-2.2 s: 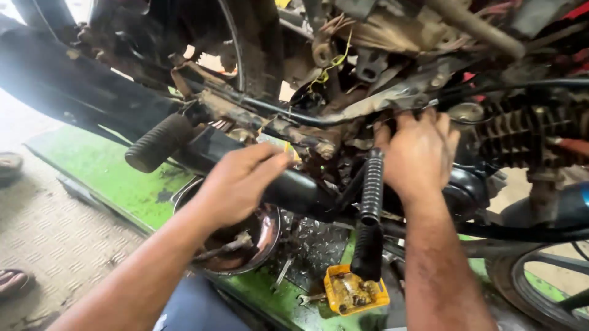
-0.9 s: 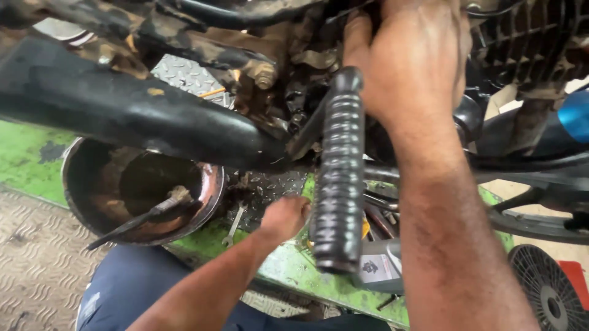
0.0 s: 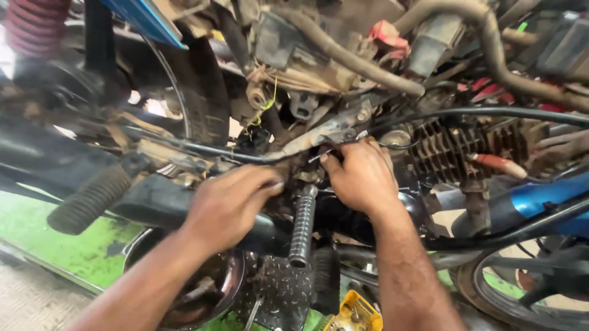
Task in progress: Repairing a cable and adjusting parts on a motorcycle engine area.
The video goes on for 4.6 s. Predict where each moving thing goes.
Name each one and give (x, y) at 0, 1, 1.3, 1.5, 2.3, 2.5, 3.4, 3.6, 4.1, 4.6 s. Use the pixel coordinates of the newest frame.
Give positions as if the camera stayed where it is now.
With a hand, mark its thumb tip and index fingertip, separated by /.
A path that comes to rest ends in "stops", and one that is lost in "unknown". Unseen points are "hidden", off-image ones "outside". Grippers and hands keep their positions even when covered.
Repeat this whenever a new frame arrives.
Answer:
black clutch cable: (479, 111) (519, 110) (525, 110) (519, 119) (508, 124) (512, 125) (504, 131) stops
left hand: (274, 190)/(272, 176) (300, 180)/(310, 160) (300, 174)/(305, 158) (302, 171)/(303, 159) (300, 184)/(313, 172) (305, 180)/(313, 170) (313, 180)/(314, 161) (307, 180)/(310, 158) (314, 179)/(315, 160) (311, 182)/(318, 161)
right hand: (323, 157)/(330, 148) (324, 160)/(327, 149) (323, 157)/(327, 147) (324, 156)/(327, 152) (323, 157)/(334, 164) stops

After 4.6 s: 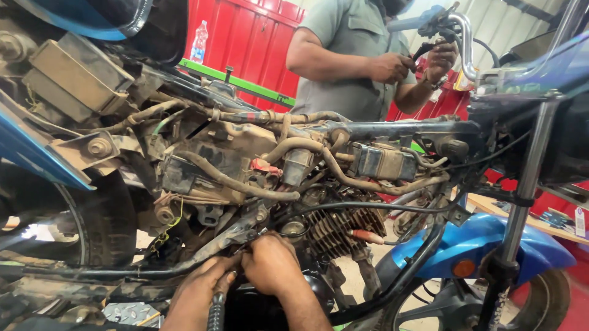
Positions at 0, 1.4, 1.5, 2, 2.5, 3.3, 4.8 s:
left hand: (233, 275)/(237, 254) (235, 267)/(232, 256) (235, 268)/(233, 256) (238, 263)/(230, 260) (236, 263)/(229, 273) (239, 265)/(233, 268) (242, 262)/(234, 256)

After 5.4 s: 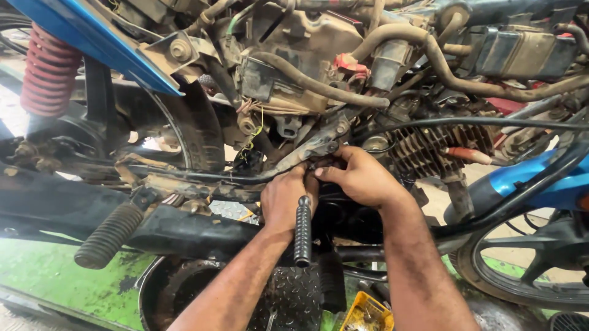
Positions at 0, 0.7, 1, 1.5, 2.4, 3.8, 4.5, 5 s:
black clutch cable: (465, 120) (464, 112) (461, 114) (459, 108) (467, 101) stops
right hand: (318, 172)/(315, 164) (323, 175)/(328, 161) (317, 175)/(320, 161) (321, 170)/(324, 161) (321, 171)/(317, 160) (320, 163)/(323, 152) (324, 165)/(329, 159) (321, 169)/(320, 161)

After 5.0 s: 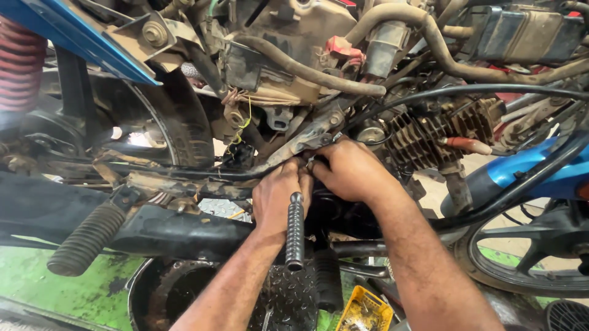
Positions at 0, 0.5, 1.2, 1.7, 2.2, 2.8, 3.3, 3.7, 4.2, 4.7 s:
black clutch cable: (462, 89) (475, 91) (482, 91) (480, 88) (472, 88) stops
right hand: (314, 166)/(312, 158) (320, 161)/(324, 157) (315, 157)/(318, 153) (318, 158)/(324, 157) (314, 158)/(318, 150) (319, 160)/(320, 151) (317, 160)/(322, 153) (319, 160)/(321, 152) stops

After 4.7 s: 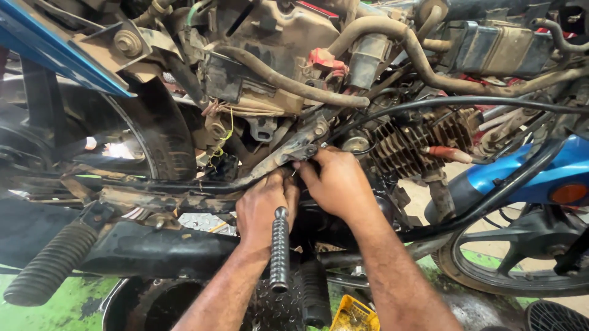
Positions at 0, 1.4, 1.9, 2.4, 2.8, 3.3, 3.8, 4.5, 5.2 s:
black clutch cable: (446, 100) (445, 100) (434, 105) (439, 114) (434, 120) (422, 120) (417, 110) (419, 115) (420, 119)
left hand: (291, 183)/(281, 182) (292, 184)/(283, 179) (274, 197)/(272, 190) (278, 204)/(286, 216) (281, 190)/(274, 204) (281, 193)/(279, 197) (285, 196)/(281, 196) (286, 196)/(277, 198) (286, 197)/(285, 197)
right hand: (304, 167)/(308, 162) (301, 176)/(300, 163) (294, 172)/(299, 163) (295, 172)/(298, 161) (294, 173)/(300, 166) (291, 173)/(305, 172) (292, 176)/(302, 172) (296, 168)/(307, 169) (291, 171)/(306, 173)

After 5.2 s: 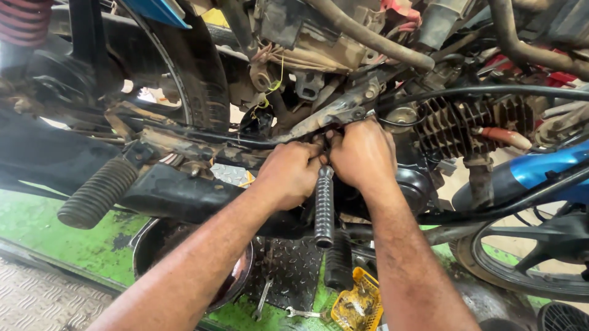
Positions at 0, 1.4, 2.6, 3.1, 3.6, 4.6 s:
black clutch cable: (492, 89) (508, 94) (498, 100) (500, 96) (500, 76) (481, 94)
left hand: (323, 159)/(321, 159) (318, 154)/(311, 157) (318, 156)/(316, 145) (318, 155)/(315, 148) (319, 156)/(317, 148) (313, 151)/(313, 151)
right hand: (331, 133)/(344, 137) (353, 143)/(352, 132) (362, 119)/(362, 113) (361, 114)/(360, 116) (395, 89)/(389, 95) (333, 136)/(339, 126)

